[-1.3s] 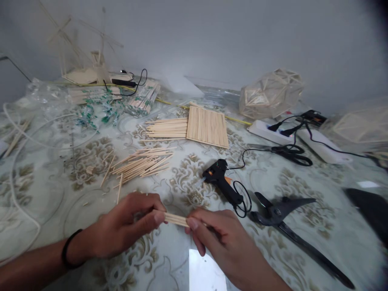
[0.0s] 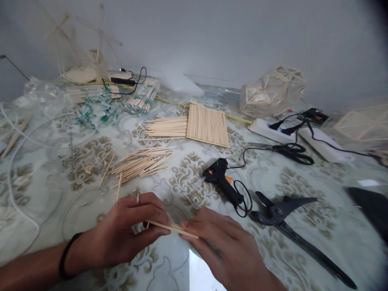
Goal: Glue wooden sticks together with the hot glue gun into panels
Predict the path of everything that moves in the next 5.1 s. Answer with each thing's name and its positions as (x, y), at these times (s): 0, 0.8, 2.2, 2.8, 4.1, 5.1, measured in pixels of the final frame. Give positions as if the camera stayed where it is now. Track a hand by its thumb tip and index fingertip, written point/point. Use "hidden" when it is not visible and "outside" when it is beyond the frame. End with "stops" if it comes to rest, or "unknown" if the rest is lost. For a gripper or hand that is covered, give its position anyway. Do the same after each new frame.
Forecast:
narrow panel of glued wooden sticks: (173, 230) (172, 233) (174, 234) (171, 231) (166, 249) (170, 211)
left hand: (170, 229)/(172, 230) (167, 231)/(153, 239) (168, 236)/(173, 232) (170, 236)/(162, 228) (152, 201)/(152, 215) (156, 190)/(154, 208)
right hand: (187, 233)/(184, 236) (186, 237)/(180, 238) (186, 235)/(181, 237) (186, 233)/(182, 235) (182, 242)/(177, 251) (201, 212)/(196, 223)

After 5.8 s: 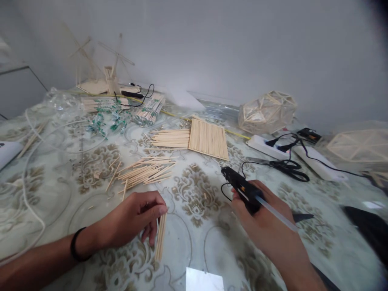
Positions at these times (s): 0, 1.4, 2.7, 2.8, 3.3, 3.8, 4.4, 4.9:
narrow panel of glued wooden sticks: (161, 236) (179, 234) (169, 211) (169, 210) (170, 212) (170, 214) (171, 216) (172, 223)
black hot glue gun: (242, 189) (203, 223) (213, 241) (213, 242) (213, 242) (213, 240) (214, 238) (215, 236)
left hand: (168, 206)/(160, 219) (172, 265)/(180, 206) (171, 247)/(169, 184) (171, 245)/(169, 183) (170, 246)/(170, 183) (170, 249)/(171, 184) (170, 254)/(173, 185) (171, 266)/(175, 189)
right hand: (236, 193)/(234, 196) (179, 227)/(184, 226) (196, 261)/(190, 229) (195, 260)/(189, 229) (194, 260)/(187, 231) (194, 254)/(190, 225) (195, 252)/(192, 224) (197, 250)/(192, 222)

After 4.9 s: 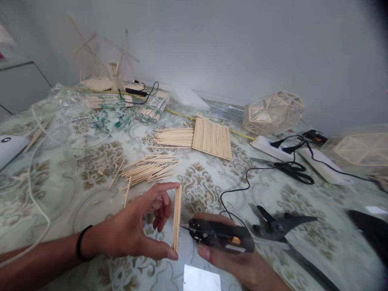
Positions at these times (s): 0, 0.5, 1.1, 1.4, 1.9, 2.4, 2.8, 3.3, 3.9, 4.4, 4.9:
narrow panel of glued wooden sticks: (177, 220) (178, 224) (179, 229) (179, 233) (181, 236) (181, 239) (180, 241) (174, 261) (174, 256) (175, 238) (201, 234)
black hot glue gun: (219, 234) (220, 232) (223, 228) (223, 227) (226, 224) (229, 222) (232, 203) (213, 186) (210, 181) stops
single wooden stick: hidden hidden hidden hidden hidden hidden hidden hidden hidden (210, 218) (212, 227)
left hand: (175, 262)/(180, 187) (175, 264)/(182, 190) (174, 274)/(184, 194) (173, 278)/(184, 195) (174, 286)/(185, 197) (174, 290)/(185, 199) (174, 290)/(186, 201) outside/(172, 244) outside/(177, 224) (169, 277)/(181, 208) (201, 286)/(200, 200)
right hand: (201, 248)/(196, 220) (201, 244)/(196, 219) (201, 236)/(198, 215) (200, 233)/(197, 214) (200, 228)/(196, 212) (203, 224)/(203, 224) (210, 201)/(214, 204) (219, 188)/(224, 176) (175, 178)/(174, 181) (230, 225)/(238, 233) (216, 205)/(216, 203)

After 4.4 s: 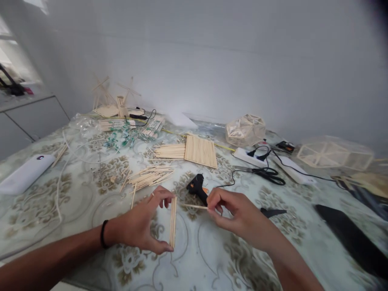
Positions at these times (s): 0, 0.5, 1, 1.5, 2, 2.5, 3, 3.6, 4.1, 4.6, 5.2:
narrow panel of glued wooden sticks: (173, 222) (190, 216) (185, 220) (182, 211) (181, 212) (181, 213) (182, 215) (183, 215) (184, 215) (185, 213) (186, 211)
single wooden stick: (196, 207) (199, 213) (192, 221) (188, 218) (191, 211) (186, 214) (186, 214) (186, 215) hidden hidden hidden
left hand: (170, 252)/(176, 200) (190, 248)/(189, 194) (180, 247)/(192, 204) (177, 237)/(186, 197) (182, 240)/(182, 193) (179, 236)/(182, 197) (180, 238)/(184, 196) (180, 237)/(185, 196) (181, 239)/(186, 194) (183, 239)/(188, 191) (185, 242)/(184, 188)
right hand: (210, 210)/(215, 214) (201, 197)/(202, 198) (192, 202)/(189, 203) (187, 245)/(183, 197) (189, 237)/(192, 192) (185, 242)/(184, 194) (184, 242)/(183, 194) (184, 240)/(184, 194) (184, 241)/(185, 193) (186, 240)/(187, 190) (186, 237)/(192, 189)

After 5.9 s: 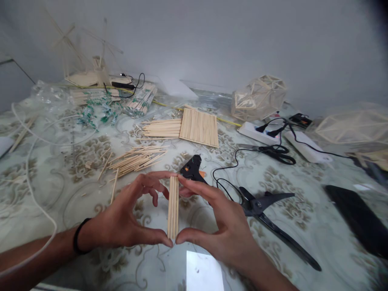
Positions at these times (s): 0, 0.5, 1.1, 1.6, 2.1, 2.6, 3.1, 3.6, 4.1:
narrow panel of glued wooden sticks: (173, 208) (173, 207) (175, 206) (177, 208) (164, 217) (167, 214) (168, 213) (168, 213) (168, 208)
left hand: (169, 248)/(169, 182) (168, 247)/(164, 194) (171, 245)/(170, 196) (167, 232)/(172, 176) (167, 196)/(165, 208) (167, 209)/(169, 217) (172, 221)/(178, 218) (171, 222)/(177, 217) (170, 216)/(177, 212)
right hand: (172, 240)/(184, 180) (172, 235)/(185, 186) (173, 244)/(182, 179) (174, 241)/(184, 183) (168, 248)/(168, 193) (169, 249)/(174, 188) (166, 249)/(176, 188) (164, 249)/(177, 191) (165, 244)/(177, 184)

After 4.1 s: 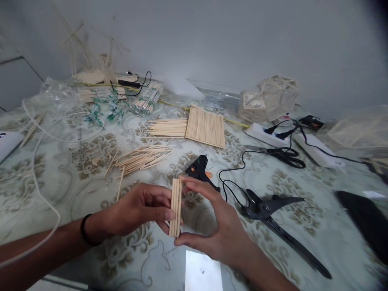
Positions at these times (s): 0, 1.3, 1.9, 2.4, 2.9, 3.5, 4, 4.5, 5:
narrow panel of glued wooden sticks: (175, 208) (182, 206) (185, 198) (190, 185) (187, 184) (186, 185) (185, 185) (185, 190) (186, 190)
left hand: (178, 216)/(184, 212) (174, 212)/(180, 213) (173, 203)/(177, 193) (173, 204)/(179, 176) (170, 191)/(174, 176) (168, 187)/(173, 180) (165, 181)/(170, 177) (167, 184)/(171, 182) (167, 185)/(171, 183)
right hand: (172, 244)/(185, 184) (193, 198)/(193, 206) (204, 186)/(204, 196) (212, 176)/(209, 183) (210, 179)/(203, 194) (208, 182)/(205, 203) (199, 199)/(198, 179) (199, 199)/(197, 191) (200, 198)/(198, 192)

